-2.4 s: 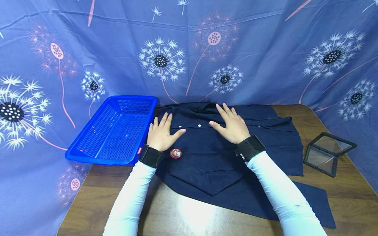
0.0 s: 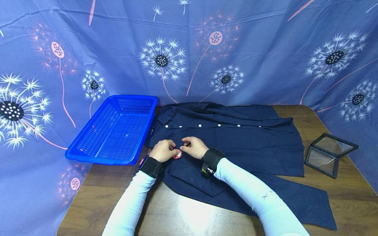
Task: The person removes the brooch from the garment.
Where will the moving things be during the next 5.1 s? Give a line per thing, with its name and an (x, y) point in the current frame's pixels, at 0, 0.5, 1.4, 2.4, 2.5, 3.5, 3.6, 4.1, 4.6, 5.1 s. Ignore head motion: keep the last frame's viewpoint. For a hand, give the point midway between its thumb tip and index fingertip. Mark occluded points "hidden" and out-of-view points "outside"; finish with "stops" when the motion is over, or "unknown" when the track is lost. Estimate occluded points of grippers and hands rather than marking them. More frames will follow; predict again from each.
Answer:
right hand: (185, 145) (183, 149) (182, 149) (182, 153) (182, 153) (182, 151) (182, 151) (182, 150) (180, 151) (181, 154)

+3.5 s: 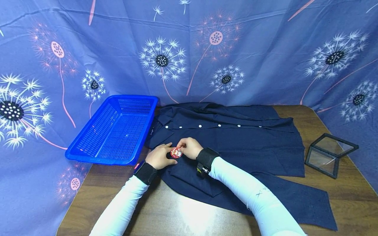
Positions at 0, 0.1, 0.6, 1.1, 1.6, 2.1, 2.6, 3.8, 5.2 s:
right hand: (182, 151) (182, 151) (182, 150) (181, 151) (181, 154) (181, 156) (181, 159) (180, 161) (179, 163)

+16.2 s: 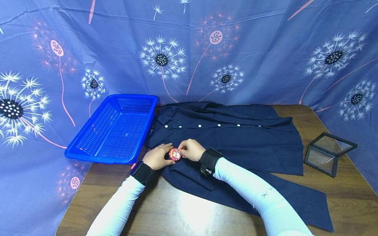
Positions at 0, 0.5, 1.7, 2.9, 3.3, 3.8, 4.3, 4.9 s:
round red brooch: (175, 155) (176, 155) (178, 151) (200, 127) (213, 121) (215, 124) (215, 125) (213, 126)
left hand: (177, 156) (177, 156) (177, 156) (177, 155) (178, 155) (182, 150) (188, 142) (201, 132)
right hand: (182, 154) (182, 154) (185, 150) (208, 127) (222, 122) (225, 124) (225, 125) (222, 126)

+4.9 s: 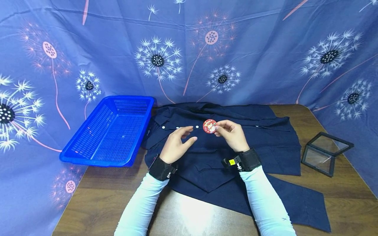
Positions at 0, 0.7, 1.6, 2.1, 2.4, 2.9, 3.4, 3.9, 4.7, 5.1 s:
round red brooch: (210, 127) (207, 128) (203, 131) (201, 132) (201, 133) (201, 134) (199, 134) (199, 134) (201, 136) (201, 137)
right hand: (219, 127) (217, 128) (212, 131) (210, 133) (210, 133) (209, 134) (208, 135) (212, 132) (209, 132) (208, 134)

